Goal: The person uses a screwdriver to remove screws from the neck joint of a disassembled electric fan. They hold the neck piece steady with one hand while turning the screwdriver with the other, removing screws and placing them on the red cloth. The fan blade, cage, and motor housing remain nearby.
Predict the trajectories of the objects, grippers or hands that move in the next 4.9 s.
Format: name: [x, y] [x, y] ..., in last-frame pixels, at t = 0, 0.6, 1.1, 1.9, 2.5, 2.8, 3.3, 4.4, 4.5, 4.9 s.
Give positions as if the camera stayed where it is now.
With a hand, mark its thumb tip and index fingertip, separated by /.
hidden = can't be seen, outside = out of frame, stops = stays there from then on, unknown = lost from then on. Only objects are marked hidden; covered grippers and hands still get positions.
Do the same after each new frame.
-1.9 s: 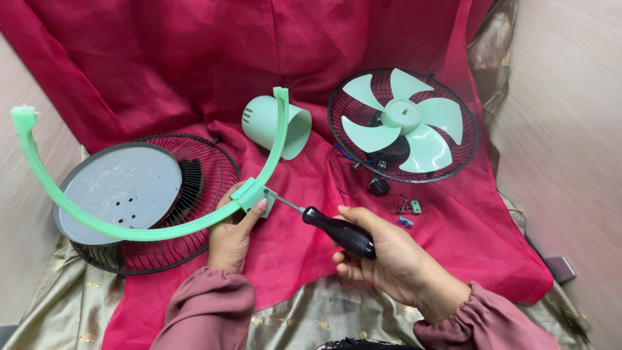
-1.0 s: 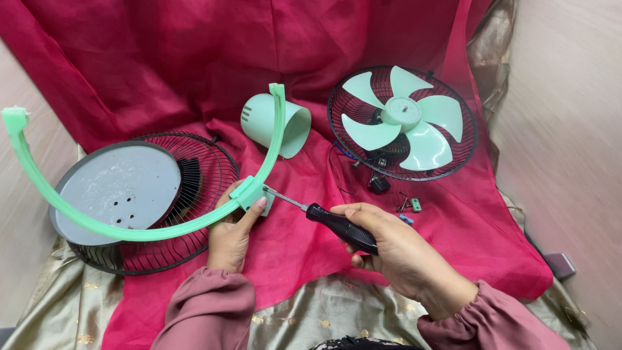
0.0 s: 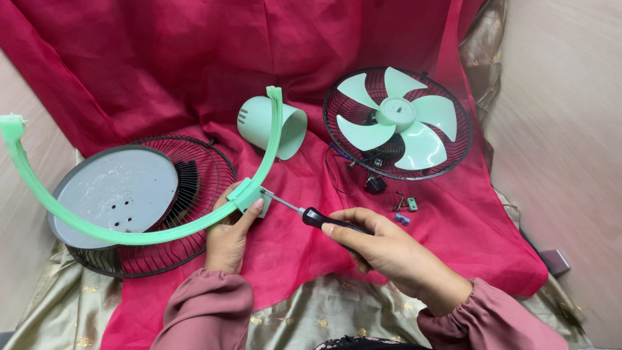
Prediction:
mint green U-shaped fan bracket with neck joint: [246, 195] [227, 171] [218, 157] [219, 160] [198, 158] [195, 166] [200, 169] [227, 167] [230, 167] [254, 175]
black-handled screwdriver: [319, 220] [318, 209] [324, 198] [325, 194] [311, 198] [305, 205] [311, 204] [332, 193] [338, 184] [335, 165]
left hand: [260, 204]/[246, 183] [244, 171]/[227, 156] [237, 164]/[215, 142] [223, 155]/[230, 150] [179, 152]/[211, 136] [178, 156]/[241, 135] [182, 156]/[239, 143] [241, 162]/[206, 150] [248, 167]/[218, 150] [271, 173]/[245, 156]
right hand: [328, 228]/[326, 225] [323, 243]/[323, 200] [332, 221]/[327, 205] [344, 210]/[325, 197] [334, 229]/[318, 194] [328, 234]/[311, 199] [336, 231]/[320, 193] [355, 212]/[338, 192] [358, 200]/[341, 187] [309, 176]/[309, 165]

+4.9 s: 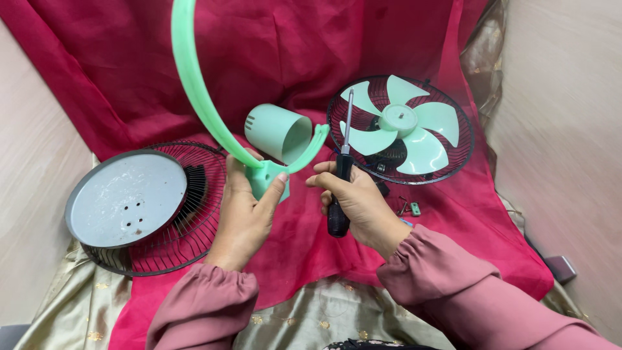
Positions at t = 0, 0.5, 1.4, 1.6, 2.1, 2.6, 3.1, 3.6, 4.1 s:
mint green U-shaped fan bracket with neck joint: [265, 176] [271, 180] [275, 188] [277, 194] [282, 199] [285, 199] [278, 203] [267, 187] [265, 180]
black-handled screwdriver: [343, 168] [327, 176] [321, 180] [321, 181] [330, 189] [329, 207] [332, 198] [320, 190] [301, 190]
left hand: [282, 174]/[257, 158] [288, 178]/[266, 160] [292, 191]/[269, 166] [292, 196]/[271, 175] [298, 201]/[274, 179] [300, 201]/[276, 182] [293, 204]/[271, 187] [265, 181]/[254, 174] [271, 174]/[257, 159]
right hand: [317, 178]/[317, 168] [299, 181]/[300, 185] [296, 189]/[294, 196] [299, 189]/[298, 197] [304, 196]/[303, 203] [306, 195]/[307, 200] [306, 198]/[300, 200] [297, 202]/[292, 188] [294, 206]/[291, 179]

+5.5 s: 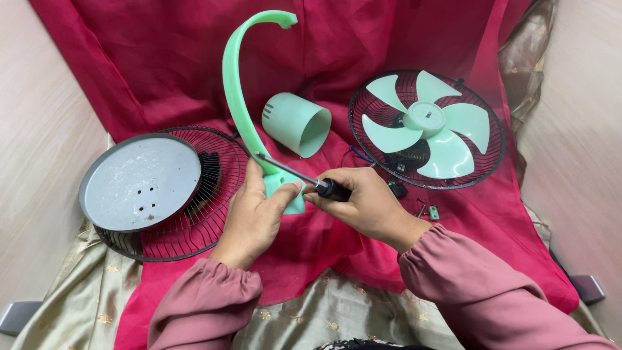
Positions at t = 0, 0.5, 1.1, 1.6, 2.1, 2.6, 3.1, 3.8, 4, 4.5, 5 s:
mint green U-shaped fan bracket with neck joint: [282, 187] [282, 190] [277, 194] [282, 194] [281, 194] [280, 196] [281, 198] [285, 197] [283, 197] [283, 203] [282, 204]
black-handled screwdriver: [323, 187] [322, 190] [317, 198] [319, 193] [320, 195] [314, 197] [308, 204] [317, 198] [318, 203] [316, 201] [308, 209]
left hand: [294, 183]/[274, 159] [293, 188]/[280, 167] [288, 192]/[271, 181] [291, 196]/[276, 182] [292, 195]/[274, 178] [292, 197]/[273, 182] [293, 200]/[276, 182] [297, 198]/[275, 178] [293, 196]/[274, 187] [295, 202]/[277, 176] [291, 207]/[272, 187]
right hand: [310, 200]/[311, 195] [309, 205]/[309, 199] [304, 212]/[303, 203] [308, 210]/[310, 208] [308, 211]/[306, 205] [307, 213]/[311, 208] [306, 221]/[312, 207] [313, 215]/[312, 202] [314, 218]/[311, 204] [313, 217]/[308, 208] [306, 226]/[311, 211]

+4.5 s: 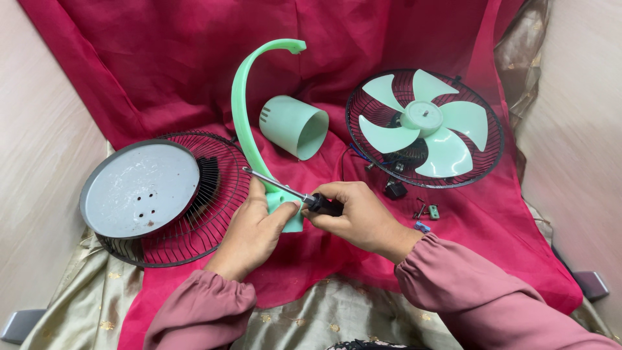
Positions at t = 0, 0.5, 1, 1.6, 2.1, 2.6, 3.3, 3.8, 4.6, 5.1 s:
mint green U-shaped fan bracket with neck joint: [281, 204] [280, 205] [289, 221] [294, 230] [292, 228] [292, 227] [292, 226] [287, 225] stops
black-handled screwdriver: [313, 202] [306, 210] [326, 210] [331, 219] [319, 219] [318, 218] [329, 216] [313, 222] [310, 217] [307, 217]
left hand: [292, 203]/[274, 178] [289, 209]/[270, 189] [300, 219]/[281, 205] [306, 229]/[286, 216] [304, 229]/[285, 216] [304, 229]/[285, 216] [305, 226]/[284, 213] [298, 222]/[277, 211] stops
right hand: [311, 218]/[305, 209] [304, 227]/[309, 212] [312, 222]/[310, 218] [317, 226]/[317, 226] [309, 227]/[314, 236] [308, 226]/[313, 234] [312, 222]/[316, 224] [313, 234]/[313, 220] [314, 230]/[311, 211] [310, 230]/[311, 217]

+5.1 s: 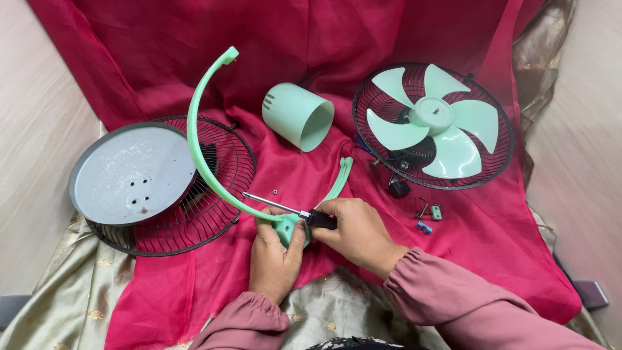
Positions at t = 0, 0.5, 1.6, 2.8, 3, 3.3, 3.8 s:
mint green U-shaped fan bracket with neck joint: [289, 227] [285, 228] [291, 226] [283, 219] [280, 215] [275, 198] [268, 200]
black-handled screwdriver: [313, 218] [309, 221] [319, 212] [356, 213] [353, 221] [349, 222] [344, 224]
left hand: [301, 223]/[280, 211] [299, 227]/[278, 213] [298, 221]/[276, 211] [299, 221]/[271, 213] [296, 215]/[268, 204] [291, 202]/[264, 191] [281, 205]/[255, 192]
right hand: [316, 232]/[316, 217] [312, 235]/[315, 216] [312, 225]/[316, 227] [374, 225]/[357, 206] [374, 223]/[351, 220] [373, 220]/[349, 220] [369, 230]/[341, 217]

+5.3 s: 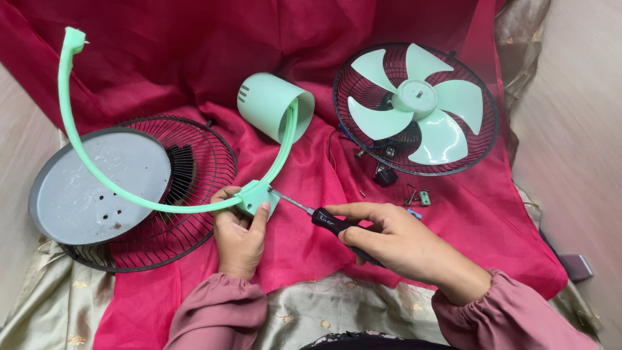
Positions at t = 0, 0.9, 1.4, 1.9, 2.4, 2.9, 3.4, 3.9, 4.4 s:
black-handled screwdriver: [328, 221] [334, 208] [346, 182] [332, 199] [332, 192] [327, 200] [333, 203] stops
right hand: [348, 237]/[326, 213] [352, 229]/[342, 197] [386, 168]/[401, 150] [376, 176]/[376, 161] [341, 199]/[364, 161] [373, 177]/[356, 185] [349, 221]/[346, 197] [376, 184]/[354, 204] [345, 217]/[364, 183]

